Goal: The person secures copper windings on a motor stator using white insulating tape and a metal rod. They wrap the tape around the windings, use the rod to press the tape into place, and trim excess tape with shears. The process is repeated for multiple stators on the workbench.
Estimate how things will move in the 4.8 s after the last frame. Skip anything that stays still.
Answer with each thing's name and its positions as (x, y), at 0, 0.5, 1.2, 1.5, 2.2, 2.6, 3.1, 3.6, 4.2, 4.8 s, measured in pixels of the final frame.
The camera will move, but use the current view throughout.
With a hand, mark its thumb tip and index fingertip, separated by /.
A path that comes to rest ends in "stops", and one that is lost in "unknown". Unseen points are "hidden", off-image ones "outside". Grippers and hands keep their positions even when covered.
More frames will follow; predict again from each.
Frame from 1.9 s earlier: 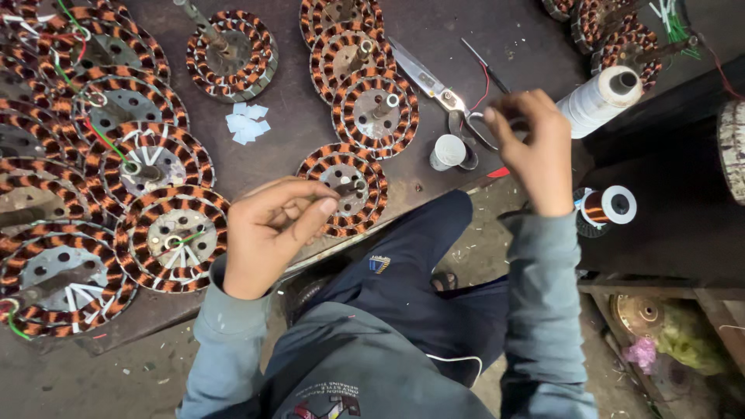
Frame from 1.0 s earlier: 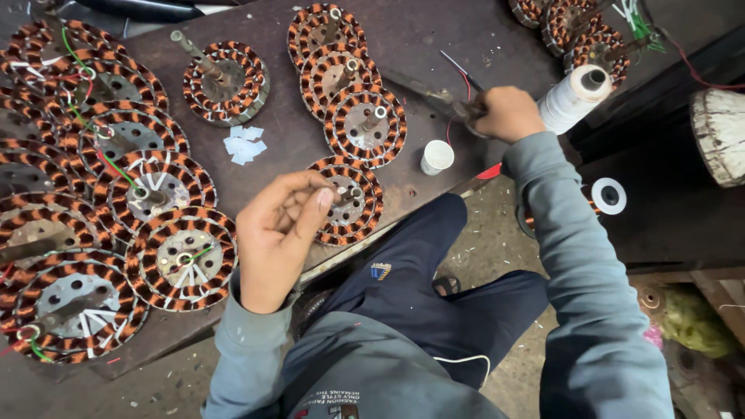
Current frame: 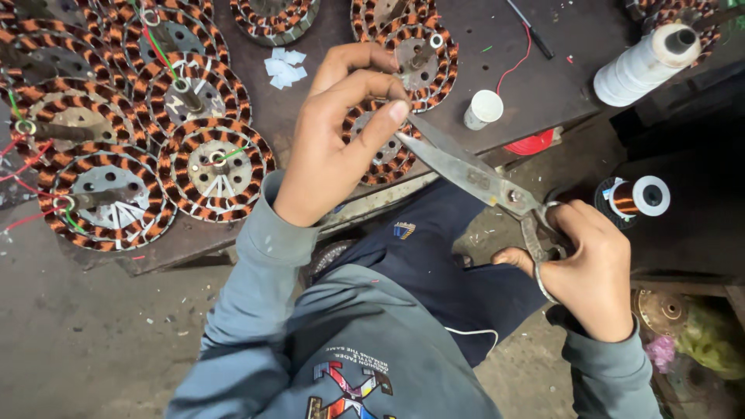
large metal shears: (512, 196) (504, 191) (526, 251) (580, 125) (531, 72) (509, 75) stops
left hand: (403, 113)/(401, 103) (415, 121)/(409, 113) (293, 285)/(299, 246) (361, 122)/(330, 72) (388, 146)/(368, 121) (350, 210)/(325, 192) (375, 182)/(369, 171) (400, 233)/(395, 221) (411, 236)/(407, 221) (415, 236)/(411, 220)
right hand: (493, 258)/(551, 228) (492, 255)/(549, 229) (526, 296)/(561, 278) (555, 165)/(577, 187) (526, 118)/(552, 110) (477, 119)/(479, 114) (481, 116)/(488, 110) (508, 112)/(515, 132) (449, 227)/(461, 215) (458, 230)/(466, 223)

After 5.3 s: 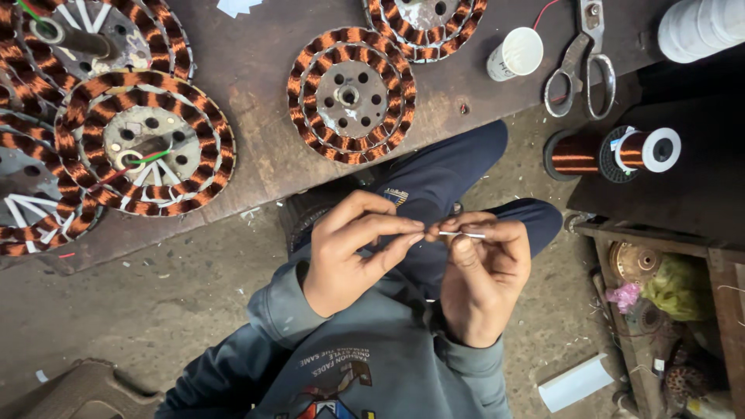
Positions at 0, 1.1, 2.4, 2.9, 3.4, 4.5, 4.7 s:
thin white insulating sleeve: (461, 234) (450, 233) (427, 218) (420, 218) (381, 168) stops
left hand: (415, 238)/(413, 222) (412, 237)/(412, 220) (400, 222)/(404, 204) (388, 222)/(403, 205) (381, 206)/(384, 173) (373, 160)/(365, 140) (376, 160)/(365, 140)
right hand: (464, 240)/(475, 232) (441, 240)/(467, 233) (418, 228)/(434, 220) (430, 229)/(441, 222) (436, 249)/(441, 244) (535, 56)/(547, 43) (529, 44)/(536, 37)

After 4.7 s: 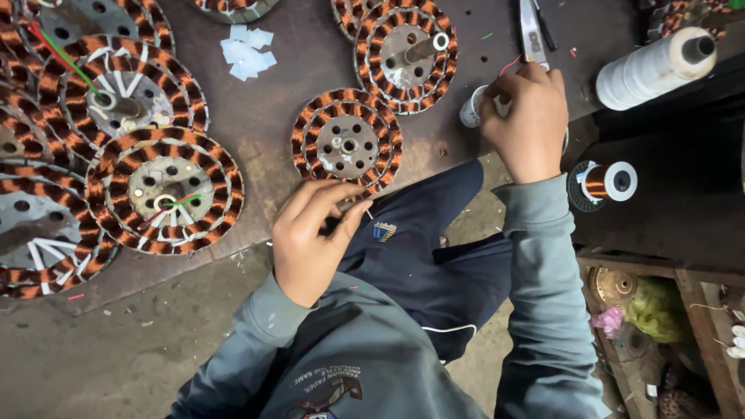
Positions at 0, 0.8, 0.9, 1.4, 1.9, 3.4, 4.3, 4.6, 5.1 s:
thin white insulating sleeve: hidden (458, 200) (436, 214) (444, 229) (450, 232) (430, 226) (401, 225) (390, 222) (372, 218)
left hand: (365, 205)/(354, 188) (379, 226)/(374, 215) (388, 235)/(383, 222) (400, 242)/(398, 229) (407, 245)/(406, 229) (398, 243)/(388, 214) (390, 230)/(388, 213) (375, 246)/(379, 214) (350, 199)/(344, 186)
right hand: (488, 100)/(494, 94) (488, 189)/(488, 190) (465, 206)/(466, 204) (468, 223)/(496, 231) (474, 224)/(499, 239) (438, 227)/(479, 234) (421, 225)/(438, 231) (407, 244)/(424, 248) (487, 204)/(489, 205)

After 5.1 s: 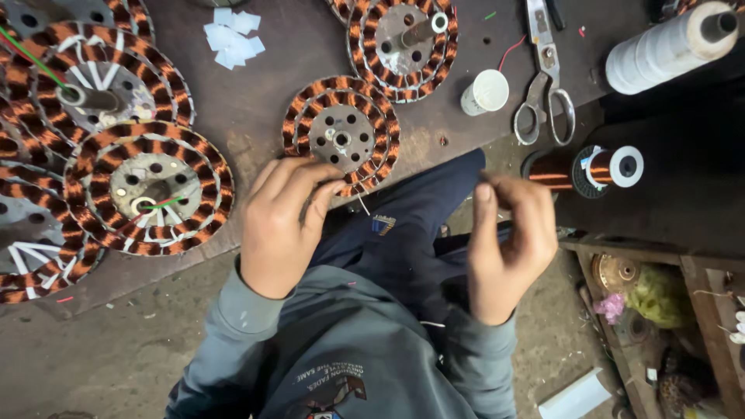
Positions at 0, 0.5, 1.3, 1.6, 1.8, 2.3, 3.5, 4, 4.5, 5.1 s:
thin white insulating sleeve: hidden hidden hidden hidden (478, 135) (452, 195) (415, 189) (408, 190) (401, 183) (382, 187)
left hand: (341, 186)/(333, 172) (372, 179)/(368, 167) (380, 185)/(372, 170) (389, 194)/(385, 179) (391, 194)/(388, 178) (397, 199)/(393, 181) (400, 204)/(392, 179) (387, 195)/(381, 173) (386, 195)/(381, 178) (375, 196)/(369, 174)
right hand: (484, 187)/(486, 187) (497, 91)/(499, 86) (495, 73)/(501, 68) (509, 66)/(518, 66) (490, 143)/(511, 149) (460, 199)/(477, 199) (423, 199)/(437, 192) (414, 198)/(428, 191) (416, 192)/(424, 183) (401, 191)/(407, 186)

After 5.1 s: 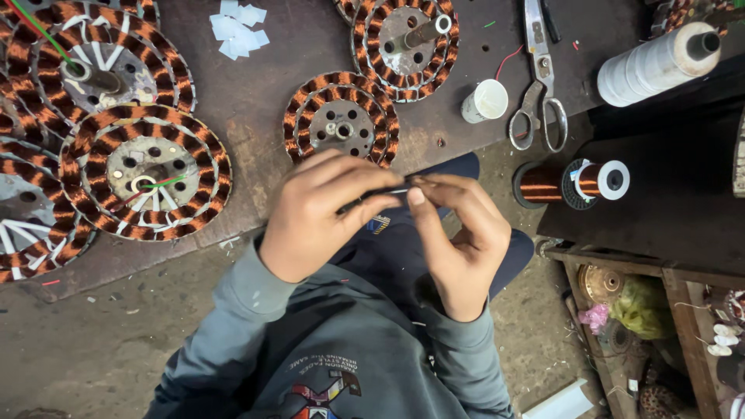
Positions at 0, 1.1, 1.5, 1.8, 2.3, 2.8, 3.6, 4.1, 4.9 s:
thin white insulating sleeve: (397, 191) (362, 209) stops
thin white insulating sleeve: hidden hidden hidden hidden hidden hidden (528, 118) (535, 158) (419, 141)
left hand: (391, 199)/(387, 177) (367, 205)/(371, 169) (372, 209)/(370, 170) (362, 196)/(325, 149) (364, 176)/(350, 150) (367, 170)/(357, 157) (363, 166)/(351, 159) (370, 173)/(369, 171) (356, 176)/(352, 176)
right hand: (417, 196)/(424, 191) (456, 228)/(457, 228) (460, 252)/(459, 247) (546, 180)/(548, 175) (493, 103)/(499, 98) (504, 106)/(502, 102) (551, 114)/(568, 120) (561, 162)/(573, 169) (430, 150)/(442, 147)

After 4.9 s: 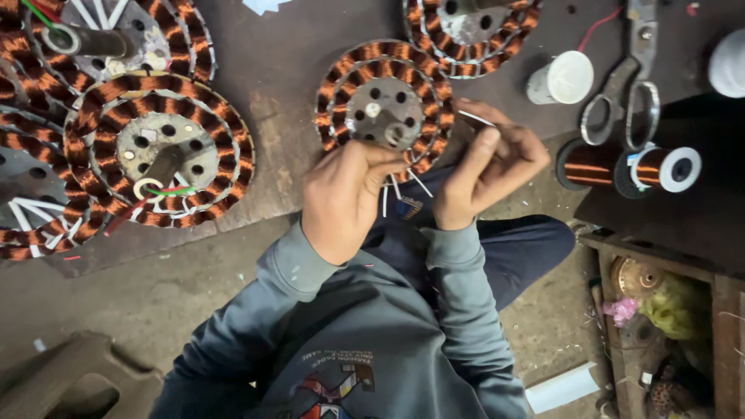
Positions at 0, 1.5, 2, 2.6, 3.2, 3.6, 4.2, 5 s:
thin white insulating sleeve: (476, 119) (475, 114) (476, 110) (523, 215) (542, 226) (524, 223) (525, 223) (507, 208)
left hand: (391, 160)/(386, 159) (411, 184)/(407, 168) (423, 200)/(425, 170) (474, 207)/(471, 179) (487, 211)/(485, 190) (489, 212)/(482, 192) (490, 213)/(486, 192) (472, 204)/(482, 179)
right hand: (489, 132)/(505, 131) (485, 118)/(505, 125) (491, 114)/(509, 117) (554, 224)/(572, 230) (574, 239)/(577, 235) (556, 235)/(562, 235) (556, 233)/(562, 233) (528, 221)/(544, 221)

